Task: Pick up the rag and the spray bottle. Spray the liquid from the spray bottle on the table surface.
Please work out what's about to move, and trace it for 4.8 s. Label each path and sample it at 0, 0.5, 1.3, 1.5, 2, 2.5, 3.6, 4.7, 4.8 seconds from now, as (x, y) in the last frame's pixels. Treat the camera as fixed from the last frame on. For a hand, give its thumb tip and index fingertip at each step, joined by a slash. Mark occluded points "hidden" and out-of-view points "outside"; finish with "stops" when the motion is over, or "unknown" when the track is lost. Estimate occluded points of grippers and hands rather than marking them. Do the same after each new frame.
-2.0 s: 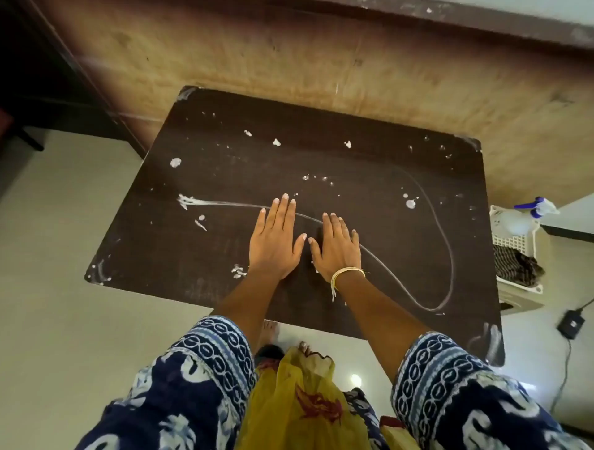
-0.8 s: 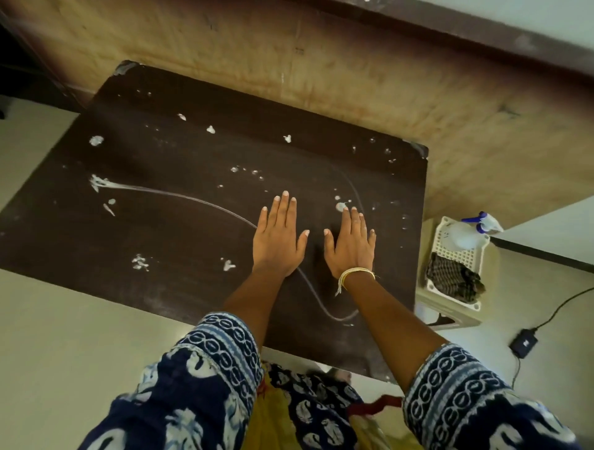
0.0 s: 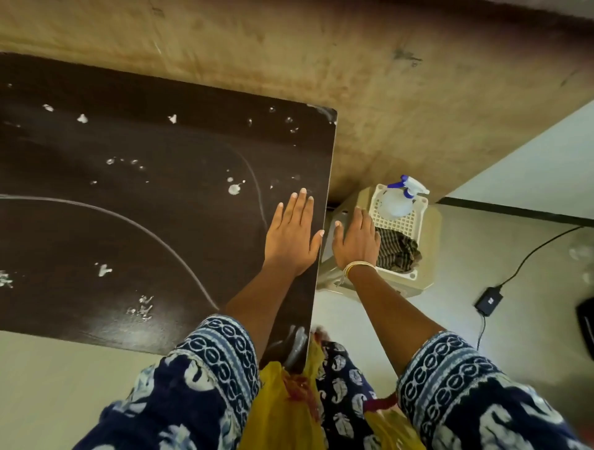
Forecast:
striped brown rag: (395, 251) (403, 245) (371, 235) (360, 207) (321, 180) (312, 182) (318, 173) (172, 249) (161, 242)
white spray bottle with blue trigger: (400, 199) (400, 199) (400, 199) (400, 199) (400, 199) (400, 199) (384, 199) (225, 257) (218, 255)
left hand: (319, 229)/(306, 197) (332, 210)/(317, 183) (332, 209)/(317, 181) (336, 193)/(321, 178) (304, 150)/(322, 163) (312, 163)/(306, 166) (317, 160)/(302, 164) (156, 229)/(158, 227) (147, 227)/(149, 225)
right hand: (339, 223)/(357, 209) (370, 229)/(381, 219) (372, 228)/(373, 222) (362, 194)/(362, 191) (320, 162)/(313, 153) (353, 174)/(344, 180) (379, 181)/(383, 182) (175, 230)/(196, 227) (163, 227)/(184, 228)

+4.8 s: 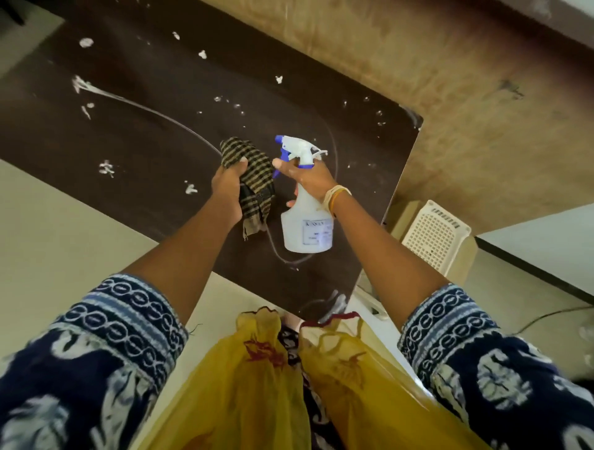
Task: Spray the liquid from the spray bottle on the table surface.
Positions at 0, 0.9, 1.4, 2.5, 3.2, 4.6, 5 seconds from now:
striped brown rag: (253, 182) (151, 106) (132, 109) (119, 89) (116, 81) (120, 80) (131, 79)
white spray bottle with blue trigger: (306, 206) (174, 150) (152, 144) (158, 155) (171, 158) (177, 151) (218, 118)
left hand: (249, 164)/(246, 164) (149, 90)/(163, 96) (127, 83)/(146, 96) (112, 61)/(130, 76) (111, 51)/(129, 65) (113, 51)/(132, 65) (128, 49)/(141, 64)
right hand: (274, 167)/(285, 174) (163, 99)/(167, 95) (135, 98)/(133, 88) (129, 99)/(141, 105) (140, 92)/(149, 107) (143, 84)/(153, 92) (185, 59)/(200, 59)

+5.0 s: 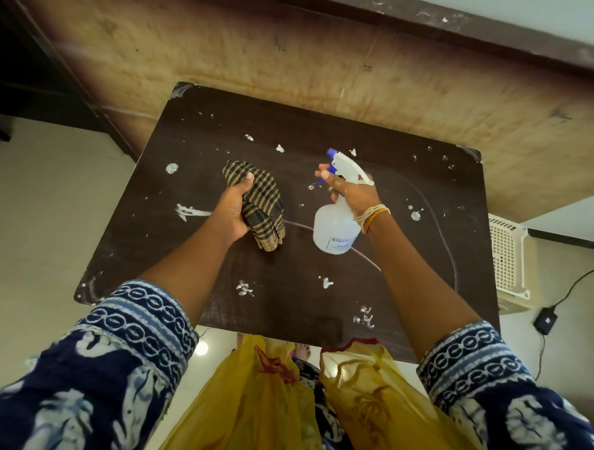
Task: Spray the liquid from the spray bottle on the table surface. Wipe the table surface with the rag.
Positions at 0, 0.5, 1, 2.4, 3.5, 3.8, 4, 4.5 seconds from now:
striped brown rag: (261, 201) (265, 205) (266, 221) (231, 159) (249, 109) (191, 121) (232, 110) (192, 153)
white spray bottle with blue trigger: (340, 212) (342, 199) (342, 202) (349, 202) stops
left hand: (257, 177)/(265, 184) (261, 181)/(267, 189) (262, 195)/(269, 203) (169, 152)/(161, 139) (157, 132)/(157, 136) (157, 133)/(155, 135) (155, 135)/(155, 139) (136, 172)/(141, 179)
right hand: (323, 175)/(325, 167) (331, 180)/(344, 170) (327, 201)/(352, 203) (205, 159)/(215, 144) (224, 105)/(231, 91) (169, 128)/(164, 113) (207, 112)/(208, 96) (167, 164)/(165, 146)

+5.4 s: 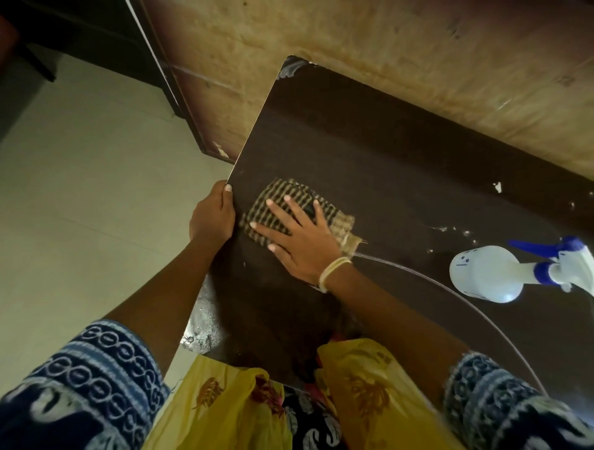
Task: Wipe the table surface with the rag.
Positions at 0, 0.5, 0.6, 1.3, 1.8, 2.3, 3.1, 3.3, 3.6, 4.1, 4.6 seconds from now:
striped brown rag: (297, 219) (334, 193) (289, 243) (301, 273) (393, 210) (306, 182) (301, 145) (263, 236) (312, 201) (260, 313) (339, 262)
left hand: (226, 185)/(229, 188) (217, 206)/(219, 205) (215, 209)/(218, 208) (210, 242)/(203, 226) (207, 241)/(203, 223) (196, 235)/(207, 231) (196, 232)/(209, 244) (196, 232)/(209, 250) (196, 231)/(210, 242) (195, 240)/(207, 245) (197, 259)/(195, 249)
right hand: (272, 245)/(258, 223) (295, 206)/(293, 180) (261, 269)/(248, 244) (270, 309)/(257, 280) (362, 201)/(373, 179) (285, 189)/(284, 164) (263, 156)/(263, 132) (235, 271)/(223, 246) (288, 215)/(279, 190) (232, 350)/(215, 325) (304, 261)/(309, 232)

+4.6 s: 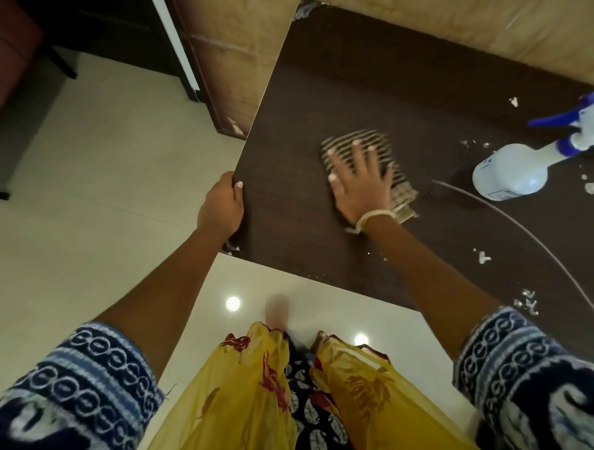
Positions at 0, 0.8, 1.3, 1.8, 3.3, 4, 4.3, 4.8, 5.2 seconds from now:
striped brown rag: (367, 174) (380, 236) (448, 205) (430, 141) (469, 76) (427, 140) (326, 149) (410, 216) (291, 212)
left hand: (237, 181)/(232, 178) (325, 203)/(319, 172) (325, 200)/(323, 173) (296, 166)/(291, 138) (326, 109)/(327, 92) (248, 152)/(245, 137) (237, 160)/(242, 150) (248, 189)/(247, 170) (240, 218)/(242, 196)
right hand: (334, 176)/(336, 150) (350, 252)/(345, 224) (413, 195)/(423, 173) (404, 145)/(407, 123) (436, 67)/(452, 57) (400, 137)/(412, 119) (292, 153)/(298, 129) (381, 206)/(396, 188) (259, 228)/(260, 202)

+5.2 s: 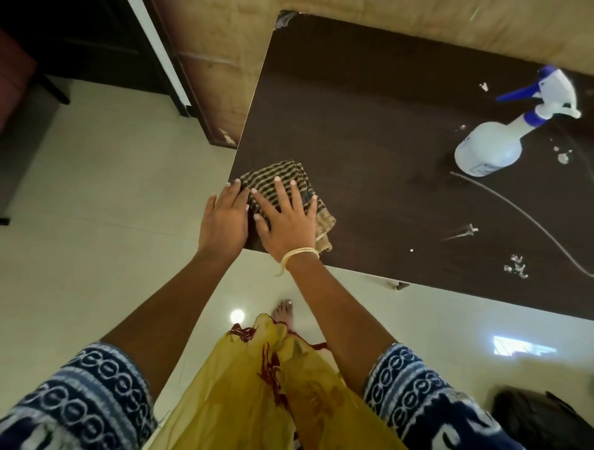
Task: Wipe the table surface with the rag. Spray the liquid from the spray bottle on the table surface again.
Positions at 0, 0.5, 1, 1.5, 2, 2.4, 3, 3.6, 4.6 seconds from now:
striped brown rag: (288, 201) (431, 249) (328, 240) (391, 238) (479, 223) (441, 233) (531, 276) (380, 264) (454, 183)
left hand: (240, 210)/(240, 191) (283, 260)/(276, 234) (260, 284)/(254, 254) (313, 253)/(310, 225) (359, 205)/(358, 180) (378, 230)/(371, 206) (375, 277)/(360, 250) (343, 291)/(337, 273) (455, 165)/(447, 166)
right hand: (259, 218)/(257, 194) (387, 240)/(404, 221) (309, 256)/(305, 231) (354, 236)/(364, 213) (453, 217)/(463, 199) (412, 229)/(419, 205) (493, 267)/(510, 253) (380, 287)/(364, 274) (487, 165)/(481, 165)

